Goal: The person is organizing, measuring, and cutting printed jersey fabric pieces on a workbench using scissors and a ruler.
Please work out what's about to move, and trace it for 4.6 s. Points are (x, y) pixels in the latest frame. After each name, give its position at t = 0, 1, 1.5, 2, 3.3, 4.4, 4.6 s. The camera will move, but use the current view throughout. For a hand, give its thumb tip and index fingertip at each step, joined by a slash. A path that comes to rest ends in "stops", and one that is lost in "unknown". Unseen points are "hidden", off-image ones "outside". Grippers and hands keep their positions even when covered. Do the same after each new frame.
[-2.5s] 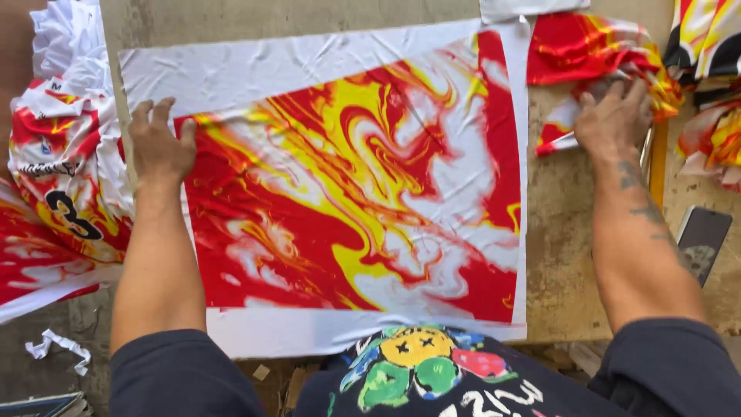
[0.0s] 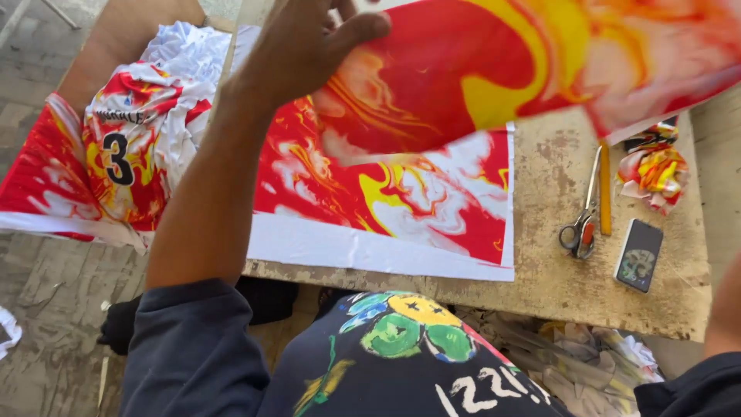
red and yellow marbled cut fabric panel: (498, 64) (386, 187) (393, 160) (429, 63) (380, 129) (381, 135) (380, 136)
left hand: (377, 23)/(364, 10) (301, 210)/(295, 208) (304, 91)/(292, 69) (248, 96)/(255, 88) (252, 168)/(232, 158) (252, 171)/(245, 178) (248, 172)/(243, 180)

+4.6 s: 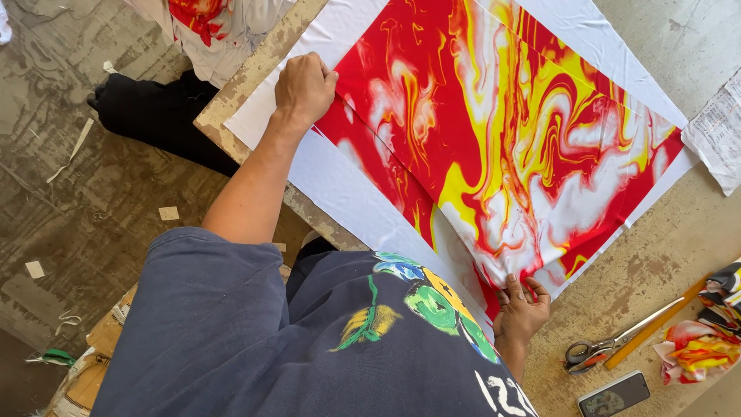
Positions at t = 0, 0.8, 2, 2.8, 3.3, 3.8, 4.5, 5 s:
red and yellow marbled cut fabric panel: (500, 139) (495, 142) (475, 138) (496, 150) (502, 147) (505, 158) stops
left hand: (334, 74)/(324, 81) (322, 68)/(326, 56) (364, 118)/(367, 80) (486, 267)/(488, 269) (490, 278)/(502, 272) (423, 209)/(443, 177) (334, 96)/(325, 98) (330, 77)/(326, 83)
right hand: (514, 276)/(528, 281) (505, 272)/(521, 280) (571, 239)/(588, 255) (600, 266)/(606, 272) (594, 261)/(599, 270) unknown

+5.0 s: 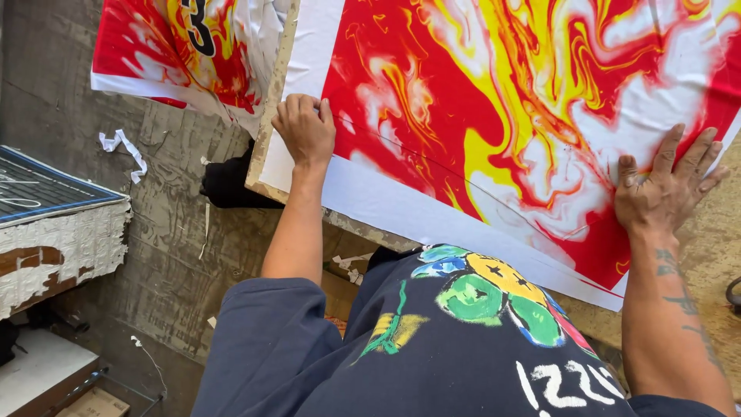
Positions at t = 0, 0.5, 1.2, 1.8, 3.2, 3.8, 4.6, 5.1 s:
large metal scissors: outside outside outside outside outside (665, 331) (630, 300) (605, 274)
left hand: (320, 101)/(319, 108) (313, 82)/(313, 75) (324, 137)/(302, 111) (462, 203)/(464, 177) (590, 300)/(595, 286) (595, 322)/(603, 297) (599, 323)/(603, 302) (599, 321)/(598, 300)
right hand: (626, 155)/(681, 123) (622, 154)/(684, 123) (653, 220)/(719, 207) outside outside (710, 390)/(689, 341) (655, 363)/(645, 312) (632, 330)/(619, 285)

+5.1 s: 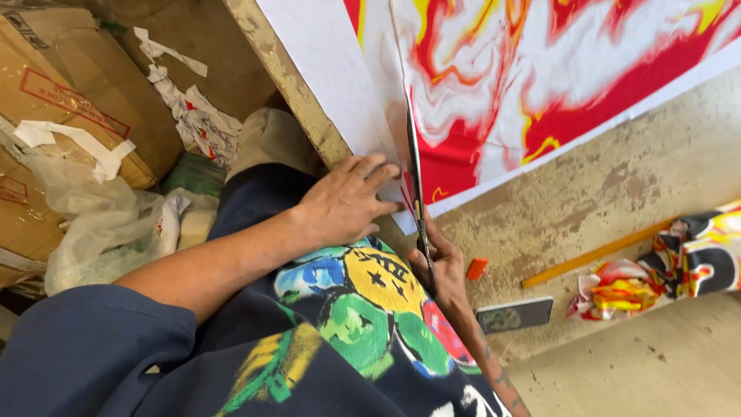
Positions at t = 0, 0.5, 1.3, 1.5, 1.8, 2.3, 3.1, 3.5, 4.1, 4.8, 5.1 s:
large metal scissors: (417, 191) (418, 120) (407, 14) outside outside outside outside outside outside outside outside
left hand: (380, 229)/(394, 209) (398, 110)/outside (391, 98)/outside (382, 95)/outside outside outside outside outside outside outside outside
right hand: (401, 248)/(419, 210) (415, 199)/(424, 161) (409, 106)/(426, 67) (405, 60)/(420, 24) (392, 37)/outside outside outside outside outside outside outside

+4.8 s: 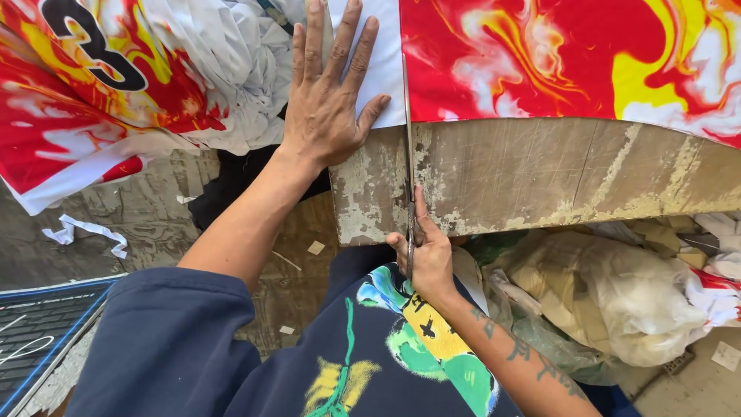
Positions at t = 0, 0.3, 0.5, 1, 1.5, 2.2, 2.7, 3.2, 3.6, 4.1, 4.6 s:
large metal scissors: (410, 185) (407, 147) (407, 131) (404, 47) outside (695, 273) (668, 204) (667, 200) (693, 163) (740, 139) outside
left hand: (392, 95)/(372, 26) (395, 100)/(367, 23) (395, 99)/(365, 20) (391, 99)/(369, 17) (392, 99)/(366, 15) (652, 165)/(692, 144) (705, 153)/(739, 132) (717, 145)/outside (700, 148)/outside (701, 147)/(739, 120) (696, 149)/(730, 122)
right hand: (391, 235)/(423, 188) (400, 202)/(421, 162) (393, 187)/(419, 144) (389, 106)/(406, 76) (391, 54)/(411, 20) (687, 302)/(685, 274) (644, 243)/(659, 218) (666, 230)/(662, 210) (662, 190)/(666, 183) (713, 159)/(705, 155) outside

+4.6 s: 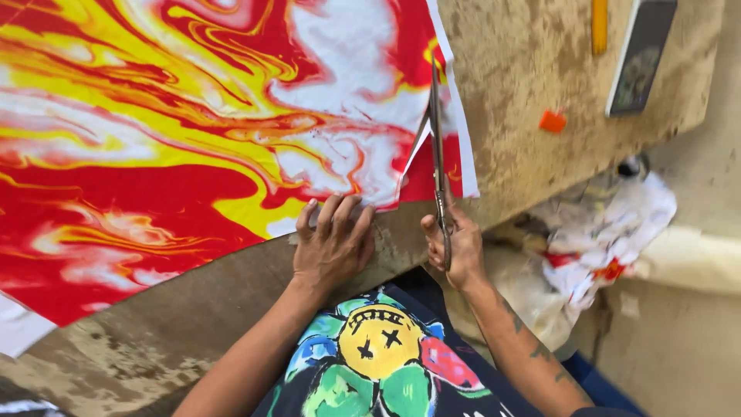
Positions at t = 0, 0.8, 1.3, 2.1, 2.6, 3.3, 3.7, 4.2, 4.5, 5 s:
red and yellow marbled cut fabric panel: (203, 127) (203, 127) (203, 127) (203, 127) (203, 127) (203, 127) (203, 127) (265, 225) (292, 238) (308, 246)
marbled fabric sheet with white border: (208, 116) (208, 116) (208, 116) (208, 116) (208, 116) (208, 116) (208, 116) (259, 192) (300, 203) (310, 209)
large metal scissors: (439, 168) (466, 79) (476, 19) outside outside outside outside outside (555, 41) (470, 77)
narrow red and white fabric offcut: hidden hidden hidden hidden hidden (413, 47) (440, 34) outside outside outside
left hand: (368, 227)/(371, 202) (371, 220)/(375, 196) (373, 224)/(376, 200) (374, 226)/(379, 199) (375, 224)/(373, 201) (375, 228)/(369, 204) (370, 184)/(336, 163) (379, 300)/(361, 283) (413, 223)/(401, 210) (426, 213)/(404, 195)
right hand: (421, 208)/(428, 195) (460, 143)/(470, 97) (490, 83)/(482, 28) (467, 20)/outside (410, 19)/outside outside outside outside (623, 58)/(555, 22) (536, 100)/(482, 61)

